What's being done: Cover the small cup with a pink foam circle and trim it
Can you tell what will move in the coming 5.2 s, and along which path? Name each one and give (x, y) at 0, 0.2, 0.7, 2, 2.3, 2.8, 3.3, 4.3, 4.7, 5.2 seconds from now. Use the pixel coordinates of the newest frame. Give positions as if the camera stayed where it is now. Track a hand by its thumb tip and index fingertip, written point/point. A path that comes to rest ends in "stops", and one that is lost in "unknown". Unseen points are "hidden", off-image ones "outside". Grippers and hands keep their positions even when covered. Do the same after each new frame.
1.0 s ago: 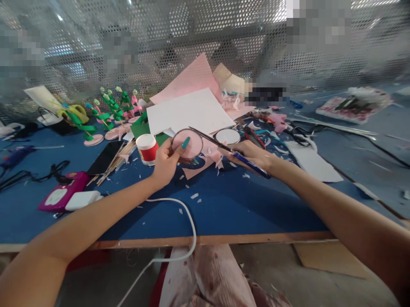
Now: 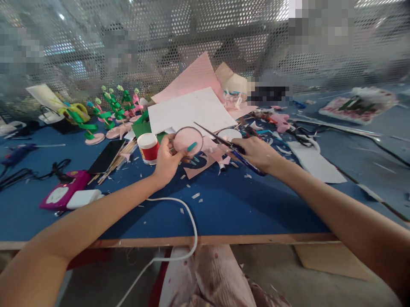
blue-handled scissors: (227, 145) (227, 145) (225, 147) (231, 135) (225, 141) (222, 137) (220, 140) (224, 147) stops
pink foam circle with dark rim: (188, 141) (188, 142) (191, 145) (201, 154) (203, 158) (199, 150) (192, 145) (186, 140) stops
left hand: (193, 146)/(179, 138) (193, 145)/(181, 138) (191, 145)/(182, 129) (194, 152)/(188, 142) (196, 156)/(190, 145) (204, 157)/(196, 150) (197, 147)/(191, 143) (189, 142)/(184, 137) stops
right hand: (221, 151)/(232, 155) (220, 153)/(234, 158) (221, 152)/(228, 154) (219, 147)/(233, 155) (217, 152)/(232, 159) (211, 154)/(214, 150) (210, 154)/(214, 153) (217, 156)/(232, 162) (218, 157)/(234, 161) (220, 156)/(236, 160)

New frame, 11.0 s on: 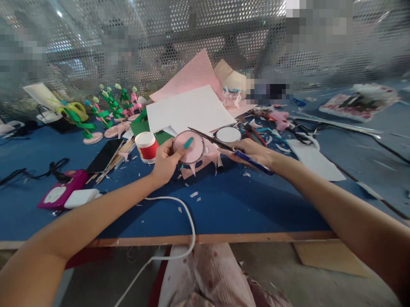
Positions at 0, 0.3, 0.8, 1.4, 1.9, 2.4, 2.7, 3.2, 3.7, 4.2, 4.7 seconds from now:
blue-handled scissors: (226, 148) (226, 148) (226, 148) (227, 147) (227, 147) (228, 138) (226, 131) (224, 134) (229, 130) (219, 139) (222, 136)
pink foam circle with dark rim: (188, 147) (189, 147) (188, 146) (188, 146) (188, 146) (190, 144) (190, 141) (190, 142) (195, 147) (198, 148) (195, 143)
left hand: (192, 146)/(185, 147) (192, 145)/(185, 147) (192, 147)/(184, 148) (193, 145)/(184, 148) (192, 145)/(184, 148) (192, 146)/(188, 146) (188, 144)/(188, 147) (191, 143)/(188, 148) (197, 153)/(193, 152) (194, 149)/(188, 147) (192, 146)/(184, 142)
right hand: (221, 156)/(236, 158) (220, 156)/(237, 159) (220, 156)/(237, 158) (221, 156)/(236, 159) (222, 158)/(238, 159) (216, 146)/(232, 155) (215, 154)/(217, 150) (213, 151)/(218, 151) (219, 143)/(225, 147) (209, 155)/(214, 153) (215, 149)/(225, 152)

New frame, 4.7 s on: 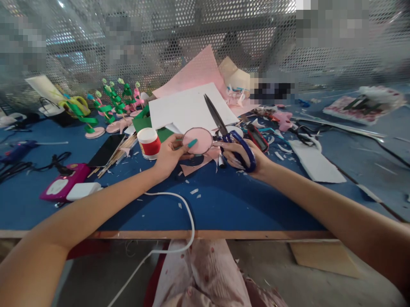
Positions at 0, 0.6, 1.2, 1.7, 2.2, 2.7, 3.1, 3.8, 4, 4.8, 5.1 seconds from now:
blue-handled scissors: (225, 134) (229, 133) (229, 139) (229, 140) (229, 141) (232, 140) (235, 140) (233, 131) (237, 122) (203, 115) (200, 118)
pink foam circle with dark rim: (197, 141) (194, 136) (195, 137) (195, 137) (195, 138) (197, 138) (196, 139) (191, 135) (184, 137) (168, 138) (168, 141)
left hand: (194, 143)/(186, 139) (192, 141)/(187, 137) (190, 140)/(187, 137) (190, 140)/(187, 137) (190, 141)/(188, 138) (192, 142)/(189, 138) (192, 142)/(190, 139) (193, 141)/(183, 129) (188, 141)/(182, 128) (177, 146)/(172, 135) (178, 150)/(167, 132)
right hand: (217, 146)/(227, 150) (227, 137)/(228, 152) (229, 149)/(240, 156) (228, 151)/(239, 157) (224, 152)/(242, 154) (226, 154)/(244, 153) (229, 152)/(250, 152) (233, 141)/(245, 142) (236, 134)/(245, 137) (205, 126)/(209, 124) (216, 112)/(219, 104)

